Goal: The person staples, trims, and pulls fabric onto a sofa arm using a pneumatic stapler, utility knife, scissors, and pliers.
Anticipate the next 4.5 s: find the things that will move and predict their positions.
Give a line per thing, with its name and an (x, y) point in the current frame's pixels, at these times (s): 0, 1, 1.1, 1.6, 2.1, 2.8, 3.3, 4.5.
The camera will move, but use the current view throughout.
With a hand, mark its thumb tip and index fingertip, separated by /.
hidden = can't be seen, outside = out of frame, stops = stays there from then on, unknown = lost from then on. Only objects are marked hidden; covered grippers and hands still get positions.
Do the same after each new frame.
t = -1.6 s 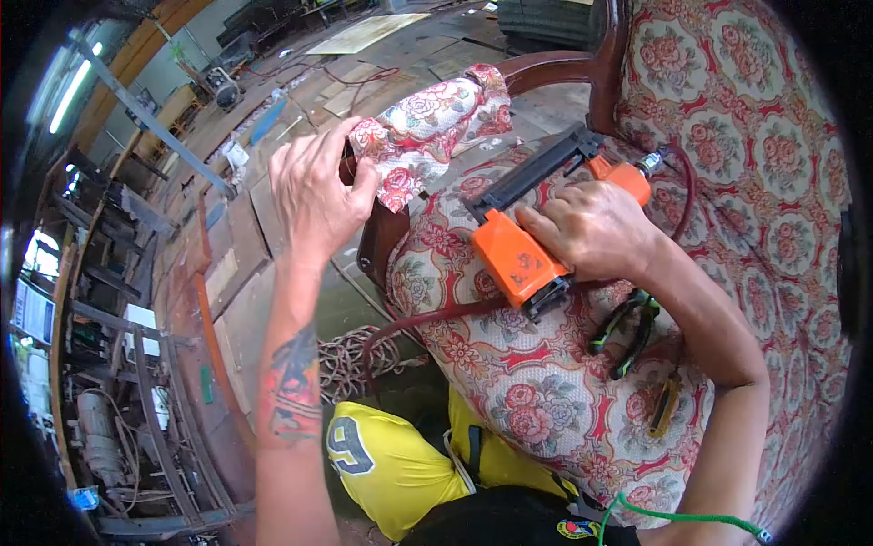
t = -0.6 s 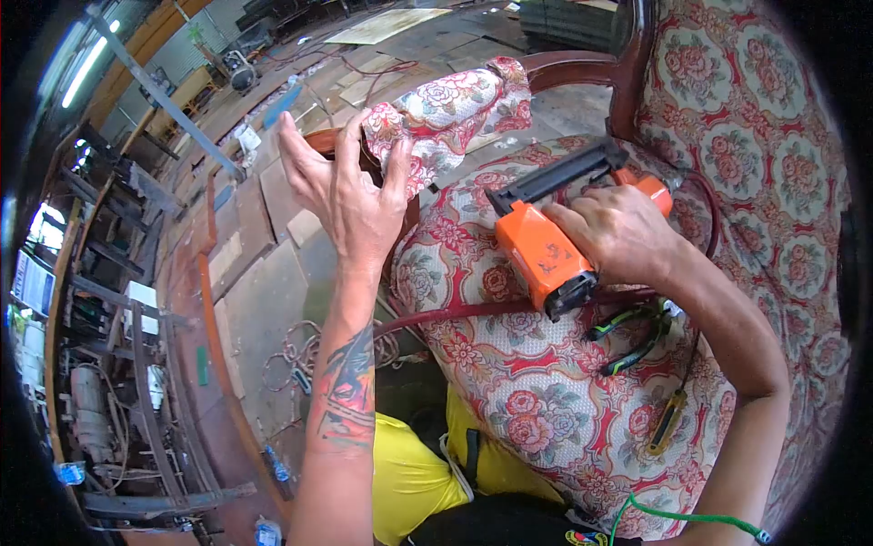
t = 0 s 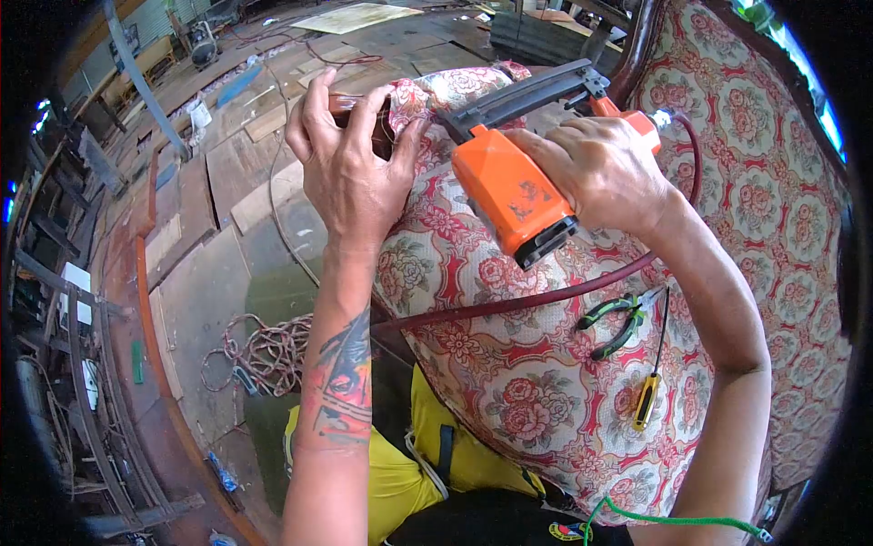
orange pneumatic stapler: (535, 161) (522, 152) (523, 151) (571, 235) stops
small floral fabric piece: (443, 96) (435, 93) (434, 90) (480, 106) (491, 104) stops
right hand: (542, 173)/(522, 136) (535, 164)/(514, 130) (533, 159)/(516, 130) (571, 251)/(558, 220) (572, 248)/(562, 219) (572, 247)/(573, 230) stops

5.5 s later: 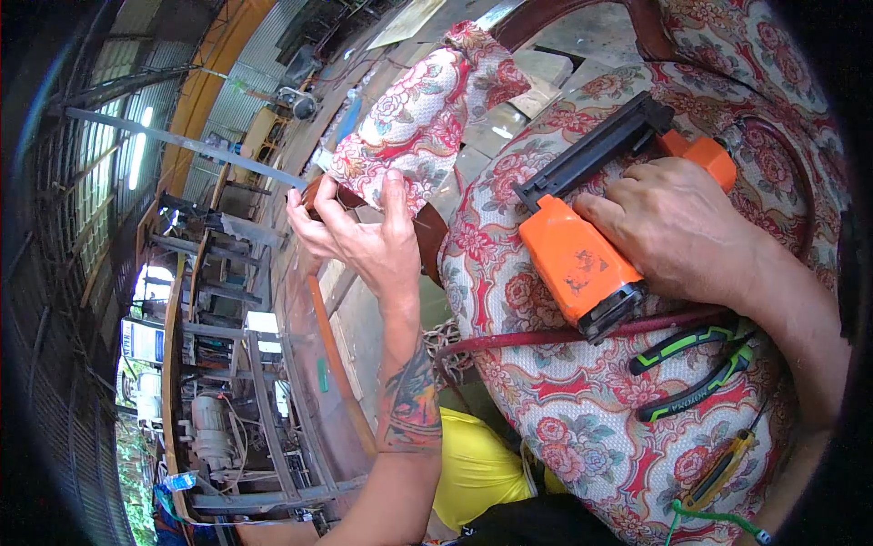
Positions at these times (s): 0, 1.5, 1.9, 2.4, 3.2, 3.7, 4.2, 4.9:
yellow-handled screwdriver: (738, 444) hidden (384, 278) (390, 287) (378, 305) (360, 269) (359, 245) (745, 482)
small floral fabric piece: (417, 117) (378, 139) (398, 134) (404, 131) (409, 131) (405, 131) (402, 130) (413, 127)
left hand: (395, 174)/(332, 176) (296, 178)/(323, 173) (375, 184)/(336, 179) (382, 185)/(338, 181) (380, 183)/(335, 172) (367, 186)/(335, 175) (365, 186)/(335, 173) (374, 181)/(336, 169)

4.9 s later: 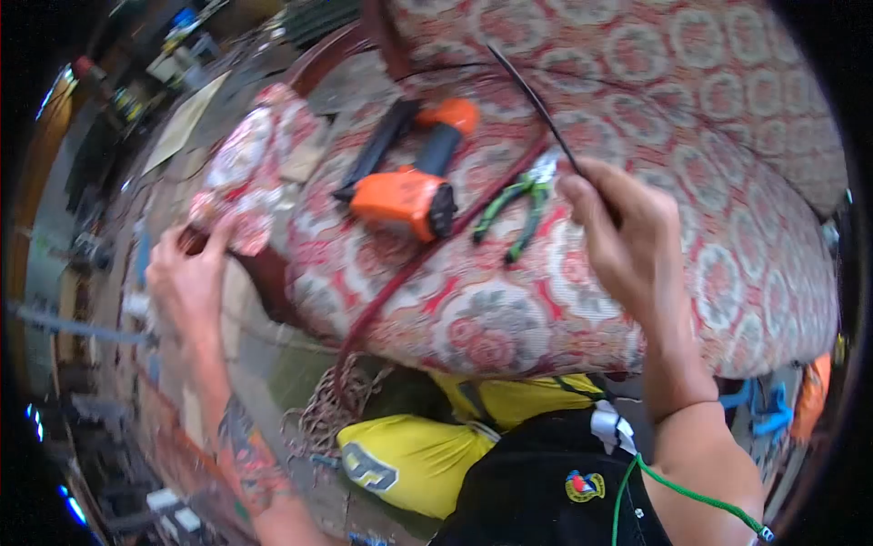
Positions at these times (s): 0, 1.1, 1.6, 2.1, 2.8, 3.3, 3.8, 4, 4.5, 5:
yellow-handled screwdriver: (576, 167) (640, 125) stops
green and black needle-nose pliers: (521, 202) (603, 199) (261, 314) (262, 283) (269, 271) (257, 282) (249, 284) (260, 274) (259, 275) (244, 286)
small floral fabric piece: (252, 164) (235, 177) (238, 176) (239, 175) stops
right hand: (577, 196)/(575, 173) (603, 193)/(620, 218) (245, 330)/(250, 347) (249, 297)/(268, 320) (254, 279)/(285, 288) (235, 284)/(247, 305) (228, 282)/(238, 306) (243, 286)/(264, 305) (243, 283)/(266, 294) (233, 288)/(235, 306)

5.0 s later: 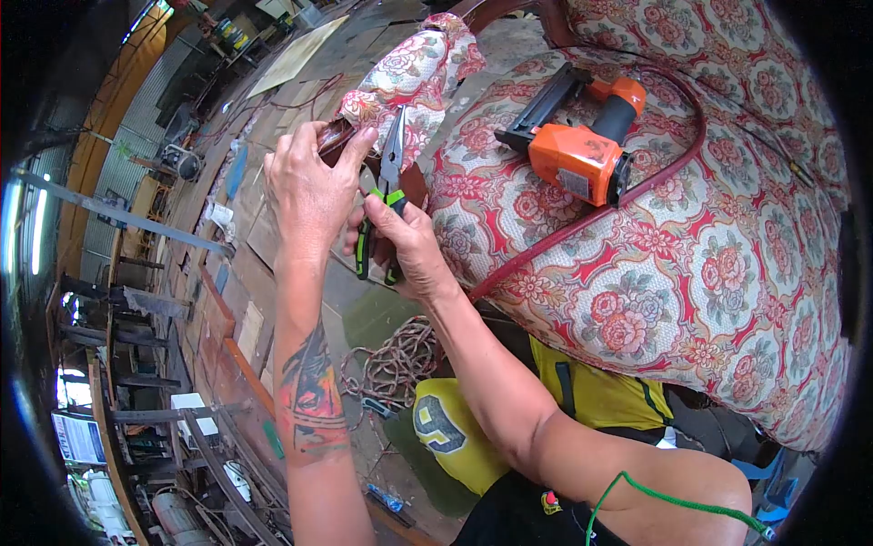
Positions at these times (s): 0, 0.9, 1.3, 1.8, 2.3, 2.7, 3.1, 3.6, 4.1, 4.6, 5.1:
orange pneumatic stapler: (581, 135) (581, 135) (581, 135) (581, 135) (576, 135) (582, 132) (572, 139) (567, 139) (544, 77) (494, 74) (483, 72)
green and black needle-nose pliers: (385, 201) (399, 214) (728, 212) (785, 180) (786, 191) (787, 201) stops
small floral fabric piece: (411, 79) (412, 82) (411, 86) (416, 75) (414, 70) (407, 84) (410, 76) (410, 79) (404, 78) (383, 92) (379, 93)
left hand: (372, 135)/(327, 131) (368, 134)/(325, 132) (371, 125)/(324, 132) (418, 116)/(325, 107) (406, 117)/(324, 110) (400, 120)/(304, 192) (406, 105)/(361, 128) (404, 117)/(365, 135) (403, 116)/(362, 134) (397, 122)/(356, 150) (398, 123)/(352, 149)
right hand: (369, 200)/(362, 221) (367, 215)/(375, 244) (714, 204)/(692, 252) (765, 167)/(774, 157) (639, 113)/(601, 107) (653, 76)/(626, 60) (624, 148)/(557, 111) (600, 154)/(552, 125) (556, 85)/(513, 63) (499, 78)/(460, 68) (492, 74)/(450, 70)

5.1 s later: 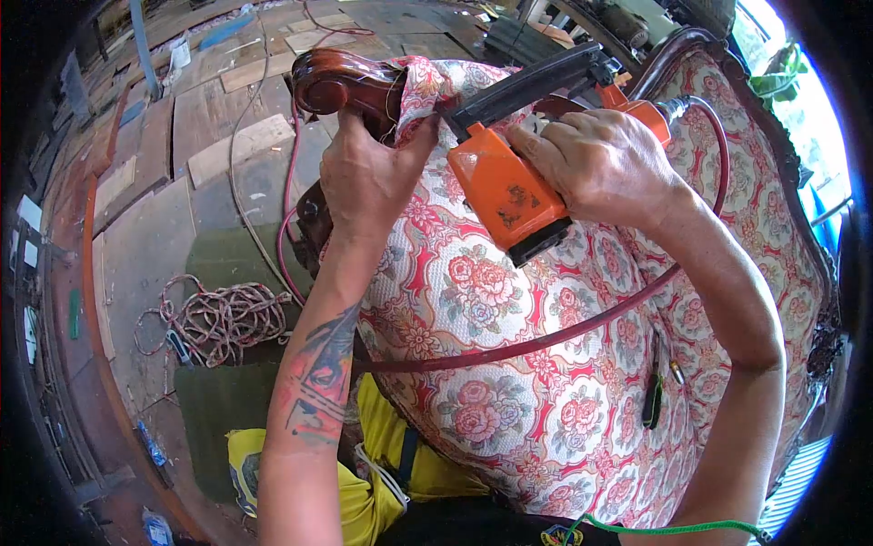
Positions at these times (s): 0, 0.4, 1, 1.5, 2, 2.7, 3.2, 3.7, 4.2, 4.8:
orange pneumatic stapler: (539, 154) (541, 147) (542, 151) (534, 265) (527, 265) (523, 265) (520, 264) (520, 265) (519, 263) (530, 259)
small floral fabric piece: (445, 86) (443, 85) (441, 86) (466, 100) (470, 97) (462, 98) stops
left hand: (433, 122)/(372, 103) (437, 121)/(378, 103) (433, 129)/(375, 110) (454, 128)/(387, 102) (446, 109)/(408, 86) (462, 115)/(404, 87) (450, 138)/(402, 98) (451, 123)/(418, 92) (449, 124)/(413, 92) (450, 125)/(386, 106)
right hand: (547, 163)/(526, 131) (543, 151)/(530, 128) (536, 151)/(541, 142) (548, 279)/(543, 244) (549, 269)/(547, 251) (549, 270)/(549, 255) (549, 271)/(552, 259) (548, 272)/(551, 258) (547, 272)/(550, 259) (539, 273)/(536, 241)

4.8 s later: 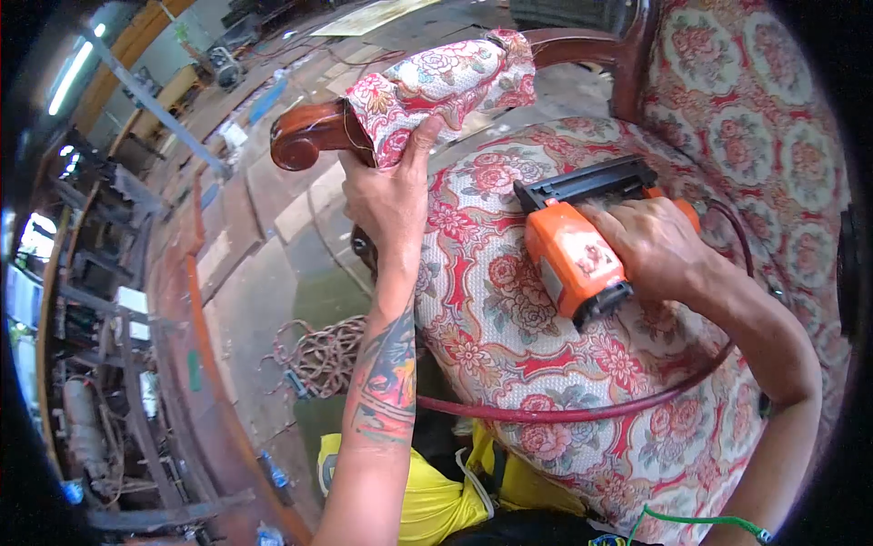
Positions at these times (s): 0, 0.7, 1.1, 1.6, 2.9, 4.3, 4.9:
orange pneumatic stapler: (591, 236) (516, 143) (504, 136) (505, 124) (597, 242) (617, 228) (727, 11)
left hand: (434, 122)/(376, 130) (438, 133)/(358, 142) (438, 133)/(362, 141) (437, 130)/(355, 139) (439, 130)/(358, 138) (446, 158)/(393, 89) (476, 145)/(378, 49)
right hand: (602, 252)/(585, 214) (529, 148)/(500, 133) (514, 143)/(476, 126) (517, 133)/(489, 124) (603, 271)/(594, 227) (628, 238)/(625, 202) unknown

